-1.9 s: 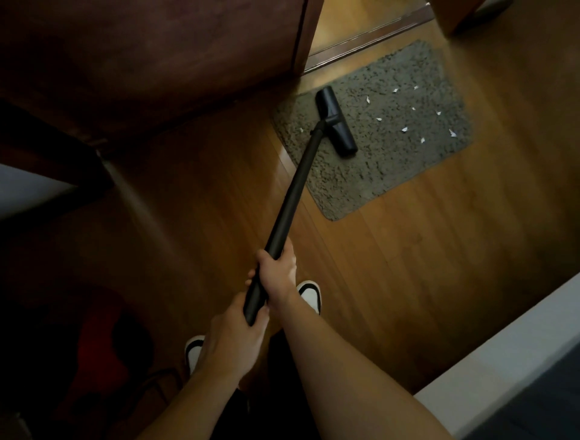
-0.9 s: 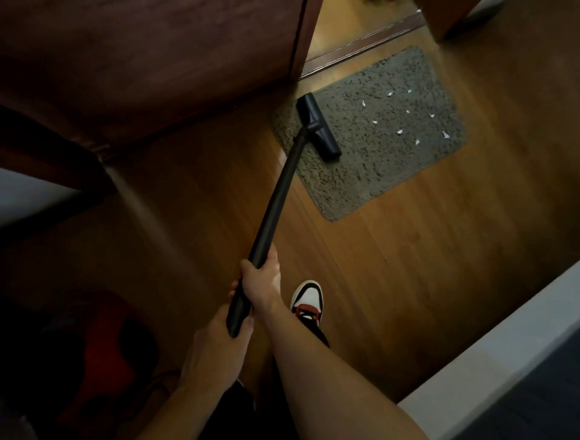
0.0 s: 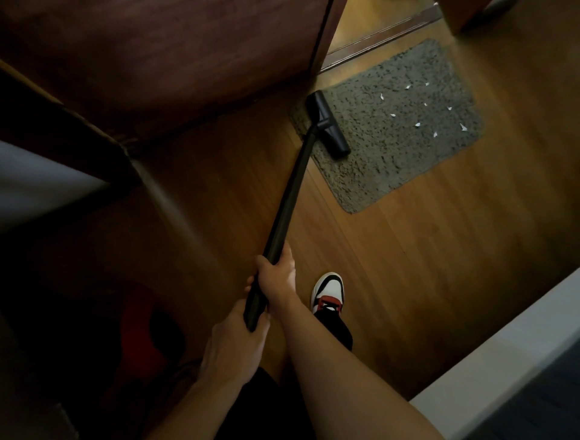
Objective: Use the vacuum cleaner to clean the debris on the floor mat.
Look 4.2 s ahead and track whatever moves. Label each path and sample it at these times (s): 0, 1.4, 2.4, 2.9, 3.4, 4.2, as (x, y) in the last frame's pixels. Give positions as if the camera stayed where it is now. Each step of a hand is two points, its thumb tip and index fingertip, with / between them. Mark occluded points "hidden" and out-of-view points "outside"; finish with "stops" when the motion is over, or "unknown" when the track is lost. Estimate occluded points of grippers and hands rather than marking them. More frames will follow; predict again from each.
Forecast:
black vacuum cleaner wand with floor nozzle: (286, 209) (277, 216) (304, 199) (358, 174) (389, 142) (326, 187)
left hand: (268, 306)/(258, 291) (256, 317)/(246, 301) (289, 293)/(282, 286) (347, 252)/(336, 252) (380, 211)/(368, 214) (304, 270)/(296, 268)
right hand: (257, 260)/(275, 239) (244, 269)/(265, 246) (276, 250)/(288, 230) (327, 217)/(337, 202) (358, 183)/(366, 172) (293, 230)/(311, 214)

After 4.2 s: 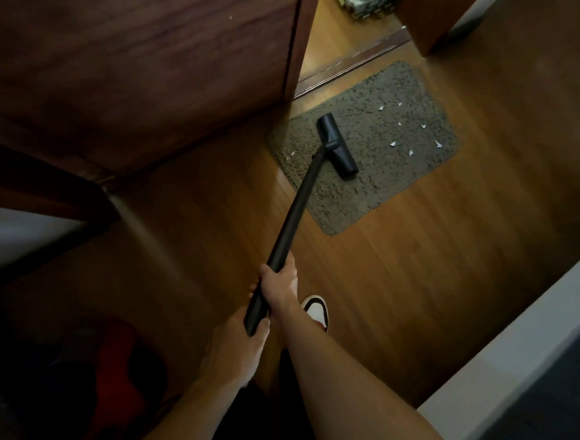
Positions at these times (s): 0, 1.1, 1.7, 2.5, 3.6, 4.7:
black vacuum cleaner wand with floor nozzle: (290, 225) (259, 252) (249, 254) (380, 193) (339, 214) (359, 147)
left hand: (267, 313)/(261, 309) (232, 352)/(229, 343) (219, 361)/(219, 357) (363, 264)/(353, 267) (303, 288)/(299, 289) (345, 206)/(328, 206)
right hand: (261, 268)/(280, 249) (231, 295)/(248, 274) (216, 304)/(243, 278) (346, 232)/(356, 220) (298, 252)/(321, 239) (329, 184)/(341, 175)

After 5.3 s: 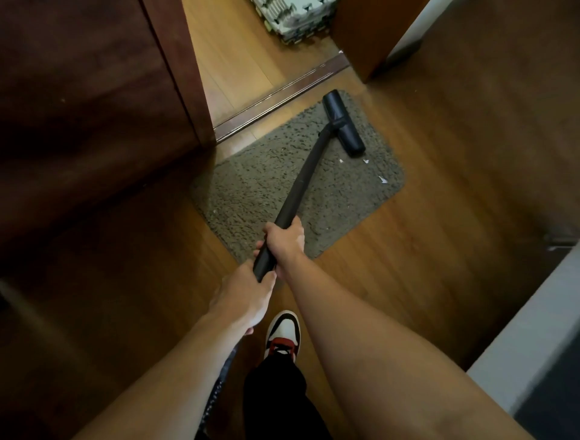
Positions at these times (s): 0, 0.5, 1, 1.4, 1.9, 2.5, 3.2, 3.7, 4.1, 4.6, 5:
black vacuum cleaner wand with floor nozzle: (297, 191) (262, 241) (224, 304) (261, 281) (318, 229) (318, 230) (247, 292) (277, 261) (309, 218) (321, 204) (302, 244)
left hand: (272, 267)/(263, 272) (230, 331)/(224, 332) (175, 418)/(175, 409) (219, 382)/(215, 372) (293, 314)/(281, 315) (290, 317)/(280, 321) (207, 407)/(202, 397) (247, 363)/(238, 346) (294, 306)/(283, 297) (309, 282)/(305, 285) (284, 339)/(279, 353)
right hand: (268, 230)/(280, 220) (232, 280)/(251, 264) (188, 346)/(220, 318) (226, 321)/(247, 301) (285, 267)/(299, 255) (285, 269)/(301, 257) (210, 340)/(239, 313) (245, 304)/(267, 284) (282, 258)/(297, 243) (296, 240)/(307, 229) (275, 286)/(290, 264)

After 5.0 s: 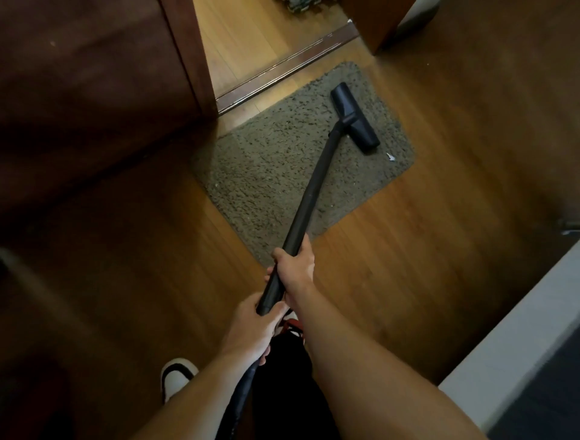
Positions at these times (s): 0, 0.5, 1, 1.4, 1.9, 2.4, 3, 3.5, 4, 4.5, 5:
black vacuum cleaner wand with floor nozzle: (305, 209) (246, 267) (279, 239) (323, 203) (324, 204) (277, 238) (273, 235) (319, 194) (327, 185) (266, 218) (258, 264)
left hand: (285, 303)/(280, 316) (196, 377)/(198, 367) (247, 333)/(248, 337) (302, 284)/(300, 290) (298, 287)/(296, 294) (243, 334)/(237, 346) (243, 331)/(237, 340) (299, 277)/(291, 281) (306, 266)/(301, 273) (240, 319)/(234, 332) (212, 365)/(205, 377)
right hand: (276, 253)/(293, 232) (200, 319)/(240, 291) (244, 278)/(273, 259) (291, 239)/(316, 224) (290, 242)/(312, 226) (242, 278)/(260, 258) (235, 273)/(250, 257) (281, 232)/(292, 221) (289, 223)/(301, 210) (231, 258)/(249, 239) (219, 296)/(237, 280)

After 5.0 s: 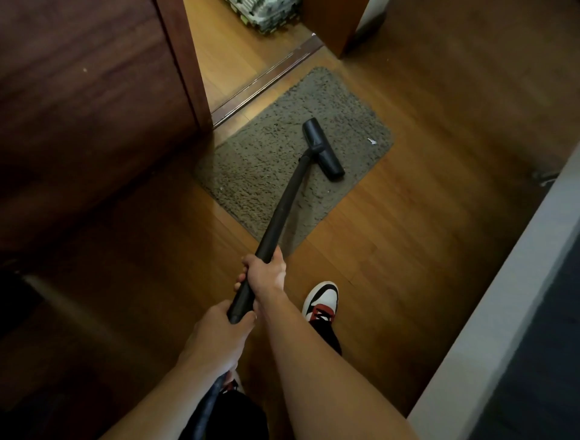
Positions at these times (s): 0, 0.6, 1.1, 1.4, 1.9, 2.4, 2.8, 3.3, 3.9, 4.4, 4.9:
black vacuum cleaner wand with floor nozzle: (275, 225) (326, 200) (357, 178) (355, 176) (312, 210) (256, 228) (282, 202) (335, 163) (315, 185) (246, 244) (199, 288)
left hand: (253, 310)/(249, 322) (307, 269)/(303, 275) (341, 241)/(336, 248) (342, 235)/(338, 238) (289, 286)/(286, 291) (226, 320)/(225, 322) (266, 285)/(265, 293) (329, 229)/(327, 236) (302, 258)/(301, 265) (218, 339)/(217, 344) (168, 407)/(173, 399)
right hand: (247, 262)/(259, 248) (295, 231)/(305, 220) (329, 210)/(335, 201) (329, 205)/(335, 199) (285, 244)/(296, 231) (227, 268)/(253, 248) (257, 240)/(271, 224) (313, 197)/(321, 184) (292, 223)/(301, 212) (219, 287)/(243, 265) (177, 342)/(203, 308)

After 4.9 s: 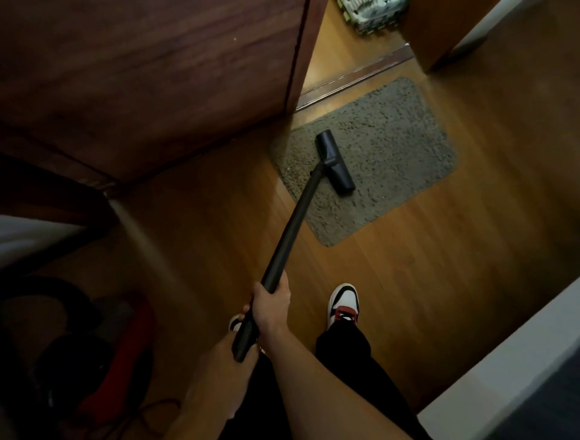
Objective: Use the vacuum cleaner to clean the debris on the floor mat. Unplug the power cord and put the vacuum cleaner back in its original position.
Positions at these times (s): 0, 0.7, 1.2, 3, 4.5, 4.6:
black vacuum cleaner wand with floor nozzle: (285, 247) (341, 232) (397, 205) (216, 339) hidden hidden
left hand: (253, 332)/(253, 328) (318, 309)/(305, 307) (382, 268)/(372, 270) (107, 422)/(120, 430) (117, 434)/(78, 438) (124, 426)/(76, 437)
right hand: (255, 287)/(276, 266) (311, 266)/(317, 257) (368, 236)/(371, 231) (197, 413)/(183, 406) unknown

